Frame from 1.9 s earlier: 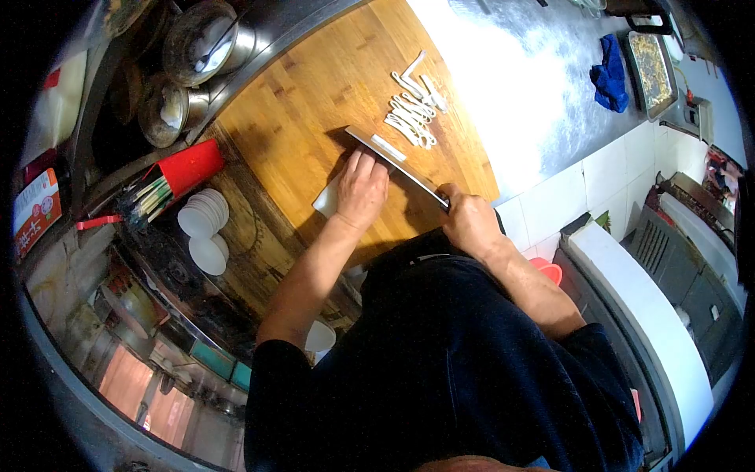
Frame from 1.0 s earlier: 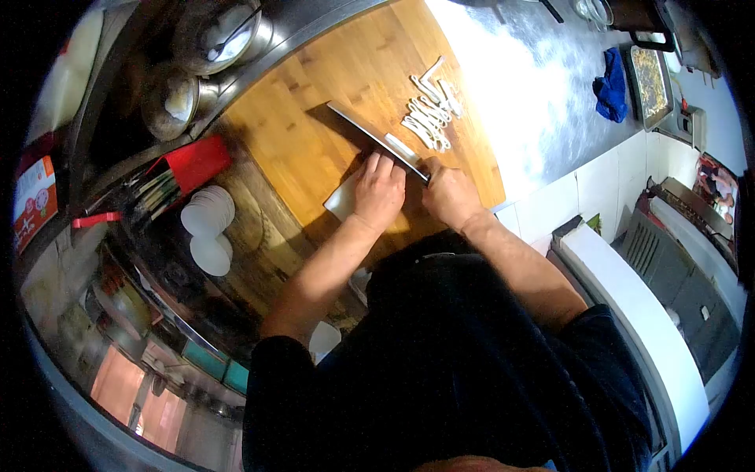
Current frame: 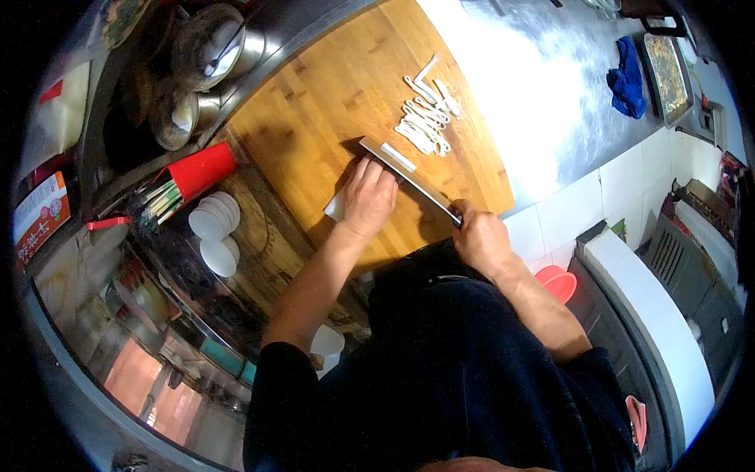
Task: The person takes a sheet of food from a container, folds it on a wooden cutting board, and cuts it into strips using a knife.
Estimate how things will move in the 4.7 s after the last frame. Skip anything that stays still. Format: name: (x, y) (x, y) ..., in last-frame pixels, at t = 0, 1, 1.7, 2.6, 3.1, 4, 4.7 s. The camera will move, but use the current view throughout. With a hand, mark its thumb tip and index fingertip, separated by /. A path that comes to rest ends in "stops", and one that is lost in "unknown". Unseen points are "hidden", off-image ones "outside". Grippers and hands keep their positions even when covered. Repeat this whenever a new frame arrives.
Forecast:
steel cleaver: (407, 177) (371, 148) (403, 175) (401, 171) (410, 184) (414, 185) (378, 156)
left hand: (391, 182)/(395, 161) (393, 181)/(387, 184) (388, 183)/(388, 168) (391, 180)/(387, 174) (390, 183)/(384, 182) (388, 183)/(390, 165) (388, 184)/(385, 183)
right hand: (458, 228)/(456, 208) (430, 202)/(429, 184) (460, 226)/(459, 211) (458, 220)/(459, 208) (456, 238)/(459, 224) (457, 237)/(457, 226) (431, 210)/(434, 198)

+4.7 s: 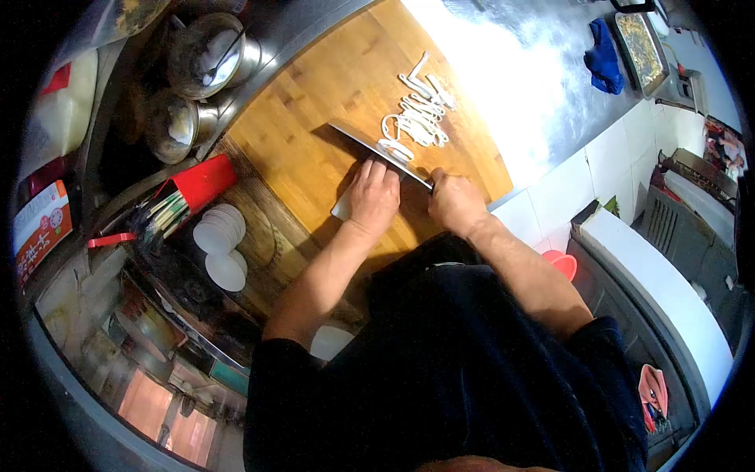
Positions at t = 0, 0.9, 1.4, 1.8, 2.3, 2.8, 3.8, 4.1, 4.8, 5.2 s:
steel cleaver: (380, 152) (412, 181) (409, 176) (369, 151) (401, 177) (402, 178) (390, 143) (396, 183) (400, 182) (368, 161)
folded white food sheet: (346, 204) (345, 204) (343, 205) (341, 207) (341, 208) (342, 206) (388, 174) (385, 184) (387, 184) (340, 209)
right hand: (436, 199)/(438, 187) (461, 226)/(462, 219) (459, 223)/(458, 213) (425, 192)/(427, 182) (454, 223)/(457, 215) (453, 225)/(456, 214) (443, 194)/(446, 185) (448, 223)/(452, 218) (451, 229)/(454, 218) (425, 205)/(424, 191)

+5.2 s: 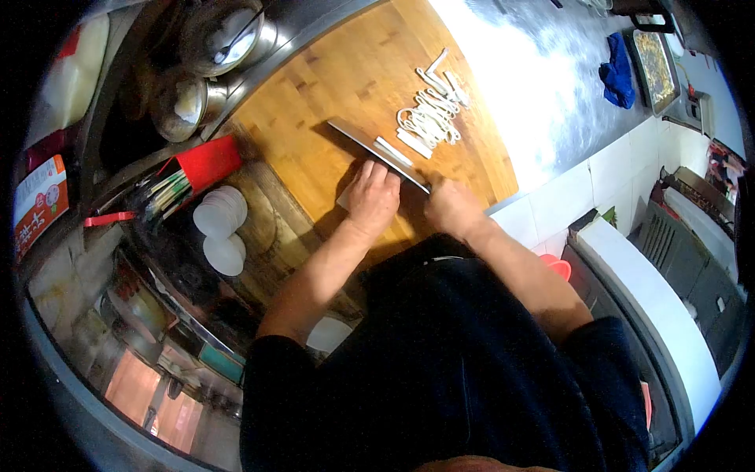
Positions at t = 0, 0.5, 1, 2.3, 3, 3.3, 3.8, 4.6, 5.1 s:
steel cleaver: (379, 152) (398, 155) (404, 176) (398, 176) (400, 177) (361, 151) (390, 164) (396, 179) (365, 159)
folded white food sheet: (347, 198) (396, 169) (393, 177) (390, 179) (390, 178) (390, 178) (391, 178) hidden hidden
left hand: (394, 178)/(390, 178) (391, 182)/(389, 171) (391, 183)/(387, 182) (387, 187)/(383, 187) (386, 187)/(382, 188) (389, 187)/(385, 183) (382, 190)/(380, 185) (383, 188)/(380, 189) (383, 192)/(379, 191)
right hand: (432, 200)/(433, 187) (448, 202)/(453, 197) (454, 221)/(457, 214) (444, 221)/(450, 213) (449, 226)/(452, 218) (417, 201)/(420, 191) (439, 215)/(445, 207) (444, 228)/(448, 219) (418, 206)/(420, 192)

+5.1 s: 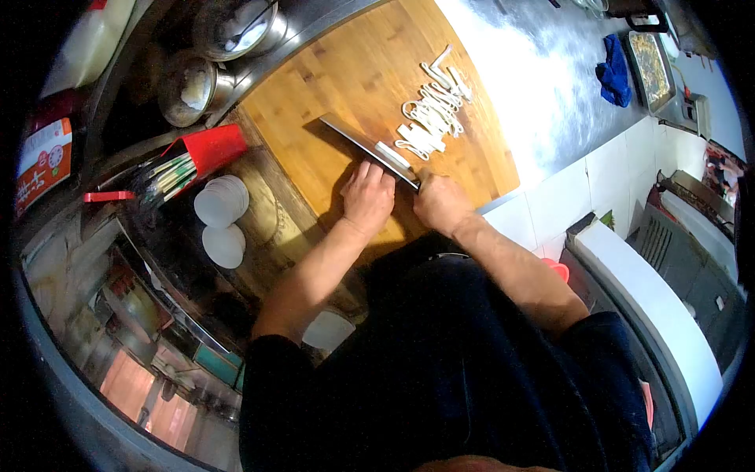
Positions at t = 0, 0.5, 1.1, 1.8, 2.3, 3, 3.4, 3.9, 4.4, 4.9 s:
steel cleaver: (369, 150) (394, 169) (397, 175) (367, 148) (393, 175) (393, 174) (357, 148) (391, 181) (397, 182) (401, 181)
right hand: (421, 197)/(424, 184) (443, 215)/(448, 209) (440, 219)/(447, 215) (414, 192)/(419, 182) (440, 222)/(445, 214) (438, 223)/(438, 211) (409, 194)/(411, 182) (437, 225)/(443, 219) (443, 227)/(451, 220) (447, 228)/(453, 220)

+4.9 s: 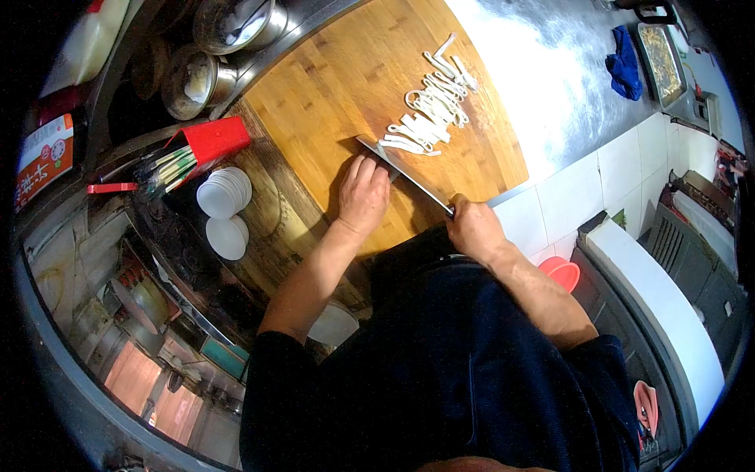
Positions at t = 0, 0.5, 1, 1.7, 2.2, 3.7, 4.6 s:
steel cleaver: (405, 172) (397, 129) (402, 178) (399, 172) (387, 127) (356, 147) (561, 97)
left hand: (385, 176)/(379, 178) (388, 175)/(386, 162) (379, 182)/(380, 169) (383, 179)/(378, 180) (382, 178)/(381, 165) (380, 182)/(377, 181) (379, 179)/(363, 177)
right hand: (451, 221)/(458, 213) (433, 184)/(439, 177) (444, 224)/(453, 221) (444, 222)/(447, 212) (427, 182)/(431, 172) (409, 192)/(414, 182) (576, 144)/(585, 138)

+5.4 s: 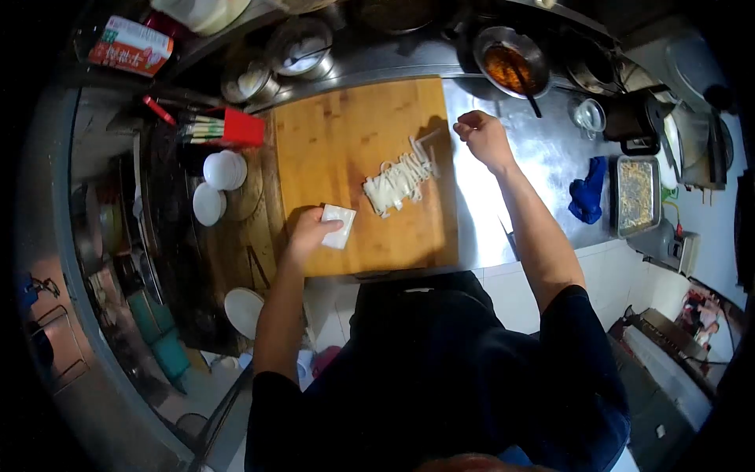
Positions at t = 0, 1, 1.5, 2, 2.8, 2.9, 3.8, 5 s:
steel cleaver: (507, 224) (507, 224) (507, 224) (507, 224) (507, 224) (508, 216) (392, 212) (385, 222)
folded white food sheet: (337, 227) (318, 221) (326, 228) (328, 227) (358, 222) (372, 218) (367, 211) (367, 213)
bunch of white food strips: (400, 179) (381, 139) stops
left hand: (341, 224)/(341, 220) (379, 136)/(379, 137) (322, 207)/(311, 206) (329, 234)/(317, 235) (360, 227)/(358, 220) (373, 222)/(371, 216) (376, 229)/(374, 212) (377, 229)/(375, 215)
right hand: (457, 123)/(459, 122) (386, 145)/(386, 132) (397, 184)/(408, 178) (390, 142)/(397, 133) (525, 235)/(539, 221) (517, 247)/(531, 229) (439, 244)/(437, 227) (430, 256)/(433, 244)

